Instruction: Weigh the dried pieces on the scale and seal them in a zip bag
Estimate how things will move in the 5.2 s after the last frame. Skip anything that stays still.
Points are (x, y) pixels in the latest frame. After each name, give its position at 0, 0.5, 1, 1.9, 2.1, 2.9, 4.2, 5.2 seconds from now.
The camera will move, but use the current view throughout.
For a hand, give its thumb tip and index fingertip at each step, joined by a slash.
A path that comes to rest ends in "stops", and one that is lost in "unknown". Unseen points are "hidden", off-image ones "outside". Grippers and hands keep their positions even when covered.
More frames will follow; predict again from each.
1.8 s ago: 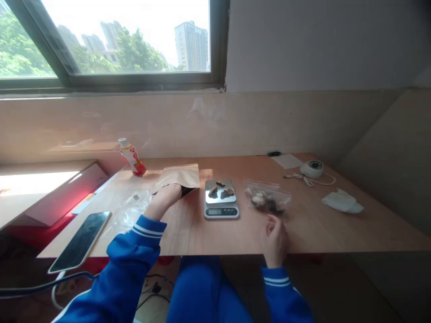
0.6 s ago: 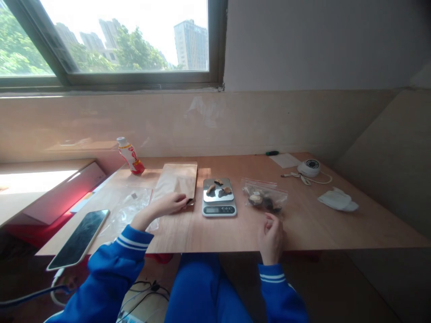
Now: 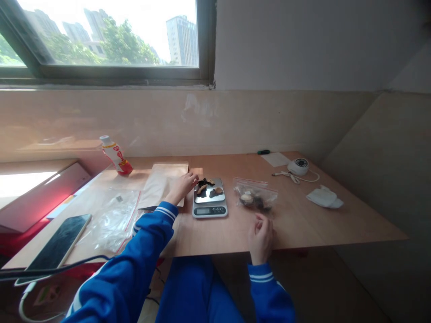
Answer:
left hand: (197, 181)/(198, 182) (211, 171)/(213, 171) (219, 181)/(222, 175) (212, 184)/(217, 187) (219, 193)/(218, 190) (155, 215)/(161, 209) unknown

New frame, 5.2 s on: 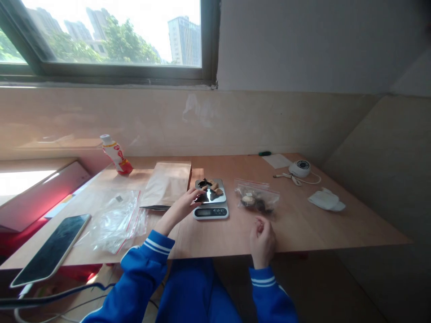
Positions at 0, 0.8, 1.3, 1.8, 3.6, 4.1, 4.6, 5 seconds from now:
left hand: (200, 203)/(205, 196) (179, 200)/(182, 198) (166, 213)/(169, 202) (173, 203)/(177, 204) (176, 206)/(178, 204) unknown

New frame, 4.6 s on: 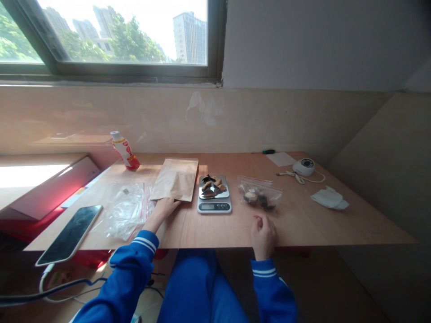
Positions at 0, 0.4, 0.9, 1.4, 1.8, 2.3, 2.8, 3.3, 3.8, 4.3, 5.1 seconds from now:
kraft paper pouch: (176, 178) (176, 177) (174, 178) (173, 176) (172, 179) (172, 183) stops
tan dried piece: hidden hidden hidden hidden hidden hidden (158, 217) (201, 180) stops

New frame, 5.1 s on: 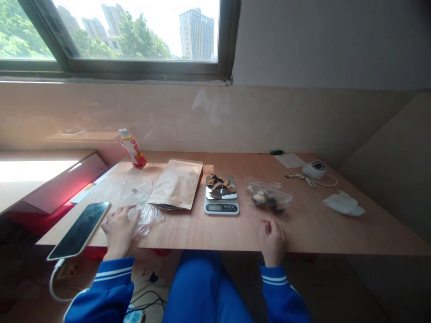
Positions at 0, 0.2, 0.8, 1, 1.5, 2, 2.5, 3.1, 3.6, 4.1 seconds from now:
clear zip bag with red seal: (128, 199) (123, 196) (194, 197) (188, 200) (189, 189) (194, 189) (190, 193) stops
left hand: (139, 210)/(137, 207) (128, 204)/(125, 205) (199, 222)/(201, 213) (196, 219)/(191, 204) (198, 205)/(194, 192) (193, 201)/(189, 194) stops
right hand: (266, 224)/(261, 222) (267, 224)/(261, 222) (213, 216)/(212, 208) (209, 210)/(208, 210) (197, 200)/(200, 201) (227, 184)/(224, 186) (231, 186)/(234, 187) (221, 193)/(221, 193) (221, 179)/(216, 175) (217, 187)/(218, 181)

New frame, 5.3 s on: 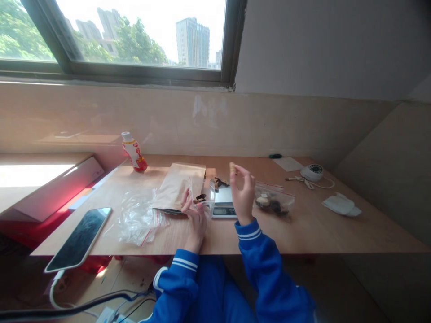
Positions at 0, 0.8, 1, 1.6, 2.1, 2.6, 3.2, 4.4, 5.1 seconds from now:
clear zip bag with red seal: (196, 197) (196, 198) (196, 198) (195, 198) (195, 199) (196, 197) (196, 198) (226, 214) (241, 237)
left hand: (199, 205)/(193, 199) (197, 205)/(190, 200) (197, 205)/(190, 201) (197, 205)/(190, 202) (196, 207)/(190, 203) (199, 207)/(191, 201) (198, 207)/(192, 203) (197, 211)/(195, 197) (200, 221)/(207, 225)
right hand: (232, 177)/(233, 168) (216, 187)/(214, 184) (217, 186)/(215, 186) (226, 177)/(221, 175) (211, 224)/(211, 222) (217, 186)/(217, 180) (229, 183)/(225, 183) (254, 211)/(240, 206) (280, 222)/(256, 221)

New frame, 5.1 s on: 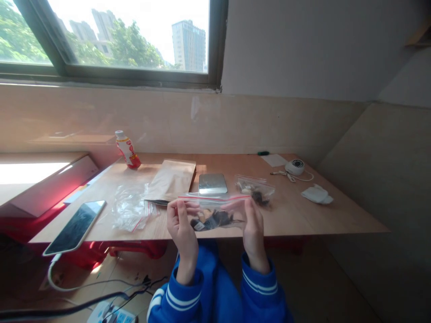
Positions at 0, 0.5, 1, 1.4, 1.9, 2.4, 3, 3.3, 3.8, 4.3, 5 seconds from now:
left hand: (180, 201)/(187, 206) (182, 205)/(185, 209) (191, 205)/(194, 207) (190, 207)/(193, 208) (184, 205)/(187, 204) (188, 206)/(189, 205) (188, 201)/(189, 202) (195, 203)/(196, 204) (199, 202)/(200, 204) (203, 203)/(201, 198) (199, 206)/(199, 203)
right hand: (246, 200)/(229, 202) (251, 199)/(240, 203) (254, 199)/(247, 201) (252, 200)/(246, 200) (246, 200)/(238, 197) (245, 200)/(244, 199) (241, 200)/(240, 197) (238, 200)/(235, 199) (238, 199)/(236, 199) (233, 201)/(227, 198) (232, 202)/(228, 204)

